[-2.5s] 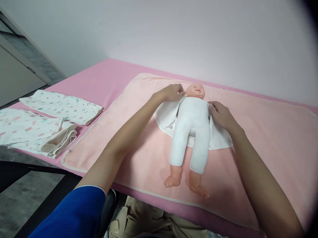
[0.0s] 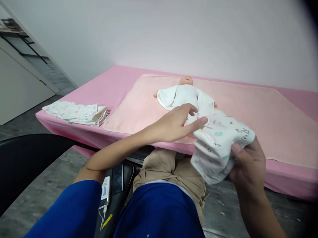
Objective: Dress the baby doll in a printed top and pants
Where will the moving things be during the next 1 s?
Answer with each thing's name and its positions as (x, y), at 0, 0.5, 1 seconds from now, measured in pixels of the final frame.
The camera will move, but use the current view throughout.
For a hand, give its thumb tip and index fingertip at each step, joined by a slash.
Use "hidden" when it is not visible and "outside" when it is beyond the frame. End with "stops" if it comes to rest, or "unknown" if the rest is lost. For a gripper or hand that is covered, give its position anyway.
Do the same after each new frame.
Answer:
printed baby pants: (219, 142) (214, 59) (192, 75)
right hand: (229, 144)/(230, 134) (257, 37)/(246, 40) (200, 71)/(201, 68)

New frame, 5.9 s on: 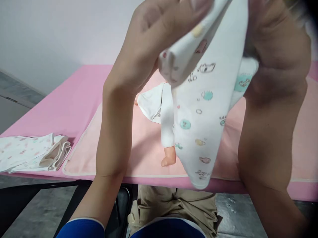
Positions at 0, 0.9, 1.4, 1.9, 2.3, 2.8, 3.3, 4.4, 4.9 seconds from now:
printed baby pants: (206, 89) (209, 74) (206, 68) (240, 41) (205, 150) (175, 164) (173, 157) (181, 144) (182, 144)
right hand: outside (220, 76)/(196, 71) (220, 81)/(192, 65) (250, 78)/(213, 61) (229, 192)/(206, 158) (183, 166)/(183, 153) (179, 160)/(176, 159) (193, 146)/(186, 142) (200, 154)/(195, 147)

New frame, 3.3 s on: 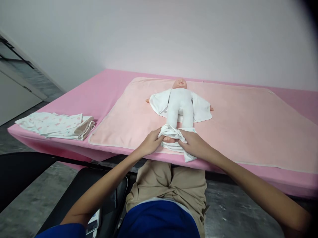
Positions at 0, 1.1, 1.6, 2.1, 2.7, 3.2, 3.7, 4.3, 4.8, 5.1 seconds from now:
printed baby pants: (174, 138) (181, 128) (181, 127) (180, 122) (177, 122) (181, 119) (180, 120) (182, 119) (185, 122) (186, 125)
left hand: (166, 134)/(168, 136) (187, 108)/(184, 112) (185, 115)/(184, 116) (185, 119)/(187, 119) (179, 113)/(180, 111) (181, 115)/(183, 117) (183, 114)/(184, 114) (186, 119)/(186, 119) (185, 119)/(188, 118) (185, 118)/(184, 119)
right hand: (178, 139)/(176, 140) (189, 128)/(184, 128) (193, 132)/(190, 131) (190, 108)/(188, 117) (185, 116)/(177, 117) (195, 107)/(187, 107) (189, 116)/(186, 119) (192, 113)/(187, 117) (195, 117)/(189, 120) (195, 132)/(191, 131)

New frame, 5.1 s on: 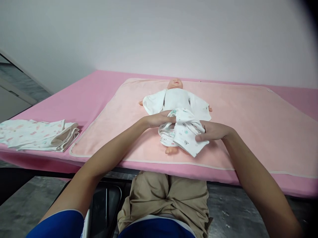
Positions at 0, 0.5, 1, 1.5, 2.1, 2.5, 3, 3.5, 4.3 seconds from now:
printed baby pants: (184, 131) (179, 127) (182, 128) (191, 144) (191, 147) (194, 146) (192, 149) (187, 135) (180, 128)
left hand: (182, 123)/(181, 123) (179, 127)/(177, 129) (183, 129)/(178, 131) (182, 141)/(184, 132) (184, 144)/(190, 133) (190, 146)/(192, 134) (185, 146)/(192, 136) (182, 135)/(187, 125) (171, 115)/(165, 116)
right hand: (193, 139)/(190, 137) (190, 128)/(185, 130) (191, 129)/(192, 125) (195, 151)/(200, 150) (193, 152)/(199, 151) (197, 144)/(201, 146) (195, 154)/(195, 147) (198, 144)/(196, 135) (190, 116)/(195, 117)

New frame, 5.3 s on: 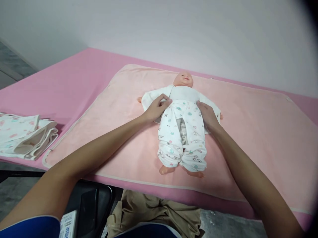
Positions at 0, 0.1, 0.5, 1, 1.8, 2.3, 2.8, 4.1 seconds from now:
left hand: (176, 98)/(169, 103) (175, 101)/(168, 107) (177, 94)/(168, 99) (175, 91)/(168, 103) (183, 86)/(175, 92) (162, 108)/(168, 100) (158, 154)/(155, 154) (179, 164)/(179, 165)
right hand: (196, 100)/(199, 111) (198, 101)/(192, 110) (196, 100)/(203, 110) (201, 99)/(189, 108) (190, 88)/(196, 96) (182, 120)/(186, 104) (172, 163)/(174, 162) (196, 175)/(199, 169)

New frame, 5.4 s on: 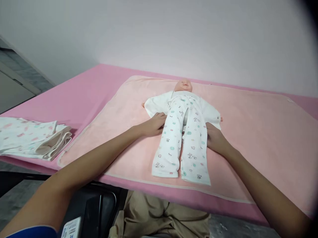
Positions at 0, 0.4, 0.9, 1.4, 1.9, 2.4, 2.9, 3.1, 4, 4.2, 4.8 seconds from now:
printed baby pants: (183, 138) (182, 135) (183, 136) (186, 148) (187, 160) (182, 157) stops
baby doll: (184, 109) (184, 109) (184, 109) (184, 116) stops
printed baby top: (158, 104) (158, 104) (158, 104) (158, 104) (158, 104) (158, 104) (158, 104) (162, 107) (183, 107) (184, 106) (180, 110)

